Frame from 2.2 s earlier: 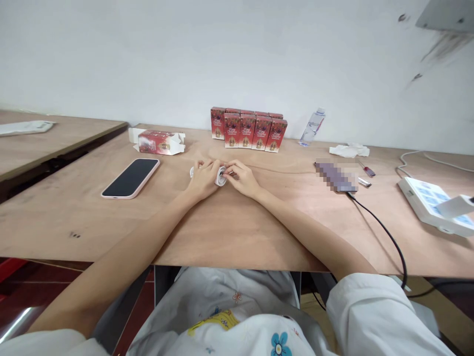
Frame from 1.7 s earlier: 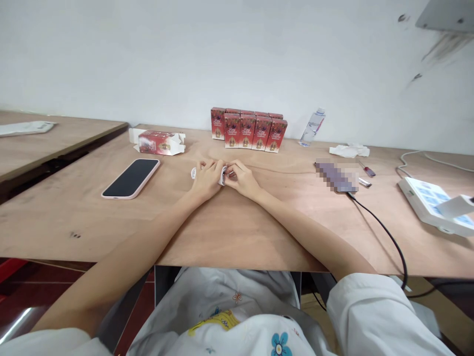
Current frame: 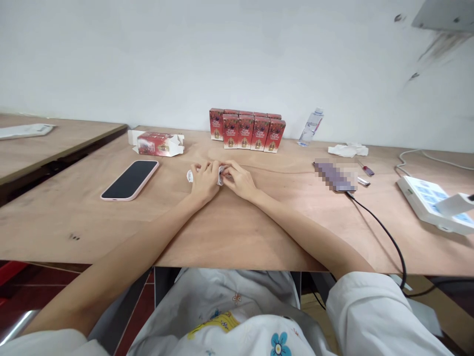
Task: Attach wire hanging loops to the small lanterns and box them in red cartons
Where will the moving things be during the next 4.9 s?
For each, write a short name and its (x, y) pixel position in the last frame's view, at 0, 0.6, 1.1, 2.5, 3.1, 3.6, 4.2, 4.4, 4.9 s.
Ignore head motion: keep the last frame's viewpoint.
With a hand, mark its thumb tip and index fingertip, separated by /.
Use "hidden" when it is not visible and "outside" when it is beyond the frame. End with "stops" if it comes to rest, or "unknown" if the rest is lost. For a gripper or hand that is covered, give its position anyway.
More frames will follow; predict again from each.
small white lantern: (211, 175) (212, 176) (212, 176) (213, 173) (216, 174) (219, 176) (223, 175) (222, 175) (218, 177)
left hand: (216, 175)/(220, 169) (216, 177)/(222, 168) (217, 176)/(223, 168) (220, 174)/(223, 165) (218, 180)/(222, 164) (217, 184)/(222, 166) (225, 183)/(226, 169) stops

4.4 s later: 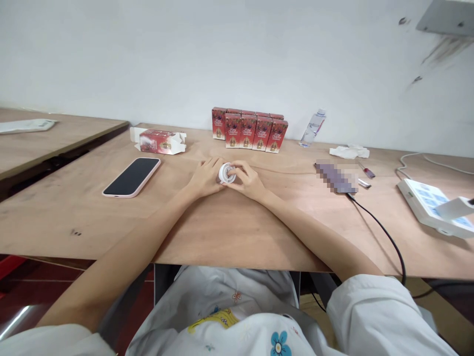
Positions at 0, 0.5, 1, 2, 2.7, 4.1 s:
small white lantern: (224, 174) (221, 175) (221, 170) (220, 155) (219, 145) (213, 144)
left hand: (227, 182)/(228, 169) (225, 180)/(225, 171) (220, 176)/(222, 164) (227, 160)/(232, 156) (225, 154)/(234, 156) (211, 181)/(207, 171)
right hand: (224, 183)/(227, 177) (228, 179)/(225, 181) (226, 173)/(224, 175) (233, 169)/(228, 168) (216, 181)/(214, 171) (227, 151)/(232, 140)

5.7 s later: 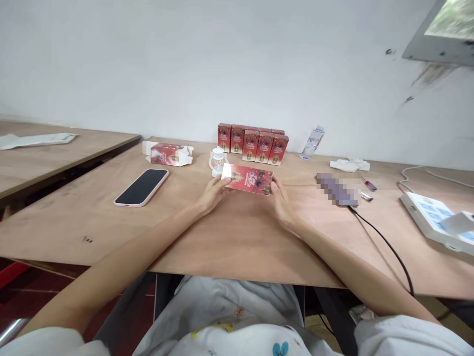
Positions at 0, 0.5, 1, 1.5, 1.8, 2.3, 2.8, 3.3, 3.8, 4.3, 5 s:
red lantern carton: (248, 179) (245, 186) (245, 187) (241, 175) (228, 163) (239, 174) (248, 180) (223, 160) (233, 173) (223, 178) (225, 182)
small red lantern: hidden hidden hidden hidden hidden hidden hidden (269, 170) (284, 185) stops
left hand: (232, 179)/(233, 178) (230, 174)/(231, 177) (230, 173)/(232, 178) (220, 164)/(223, 168) (210, 157)/(214, 162) (221, 165)/(221, 167) (232, 175)/(229, 169) (206, 155)/(201, 153) (239, 197)/(229, 175) (239, 193)/(241, 187) (238, 190)/(243, 179)

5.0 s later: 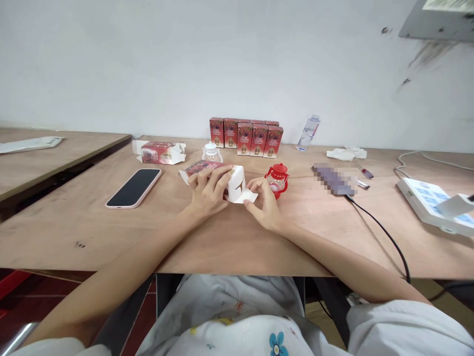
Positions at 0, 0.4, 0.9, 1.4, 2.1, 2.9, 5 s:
red lantern carton: (215, 179) (220, 176) (227, 190) (230, 198) (132, 124) (153, 160) (153, 160)
small red lantern: (277, 180) (277, 180) (277, 180) (277, 180) (273, 180) (259, 184) (237, 185)
left hand: (232, 187)/(234, 174) (239, 195)/(246, 194) (242, 204)/(247, 191) (238, 218)/(244, 193) (143, 130)/(144, 115) (221, 182)/(222, 164) (230, 196)/(230, 187)
right hand: (245, 201)/(252, 192) (245, 197)/(244, 182) (251, 200)/(241, 185) (260, 196)/(243, 192) (264, 183)/(261, 168) (251, 192)/(258, 172) (265, 174)/(262, 182)

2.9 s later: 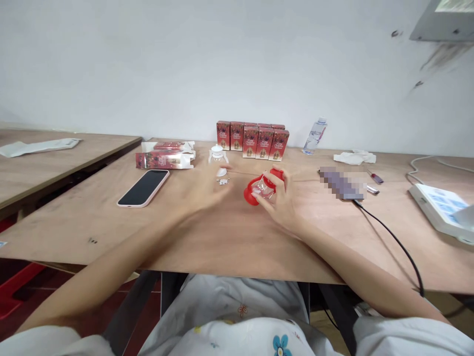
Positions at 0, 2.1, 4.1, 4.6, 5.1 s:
small red lantern: (264, 187) (242, 187) (208, 160) (207, 161) (212, 162)
wire hanging loop: hidden (262, 192) (237, 175) stops
left hand: (226, 184)/(228, 166) (235, 198)/(235, 189) (224, 169)/(214, 162) (222, 171)/(216, 167) (225, 167)/(220, 166)
right hand: (256, 194)/(263, 175) (270, 177)/(267, 185) unknown

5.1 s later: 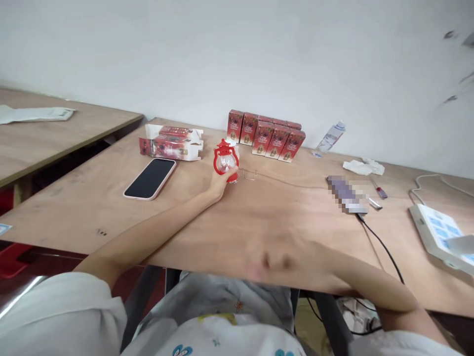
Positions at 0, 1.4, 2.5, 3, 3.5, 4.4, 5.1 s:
small red lantern: (226, 160) (222, 161) (219, 160) (232, 167) (239, 177) (240, 188) (240, 190)
small white lantern base cover: hidden hidden (232, 163) (241, 168) (241, 176) (243, 189) (245, 191)
left hand: (238, 166)/(231, 162) (234, 163)/(224, 158) (223, 156)/(221, 157) (231, 160)/(226, 158) (236, 166)/(241, 169) (243, 177)/(241, 178) (246, 177)/(241, 178)

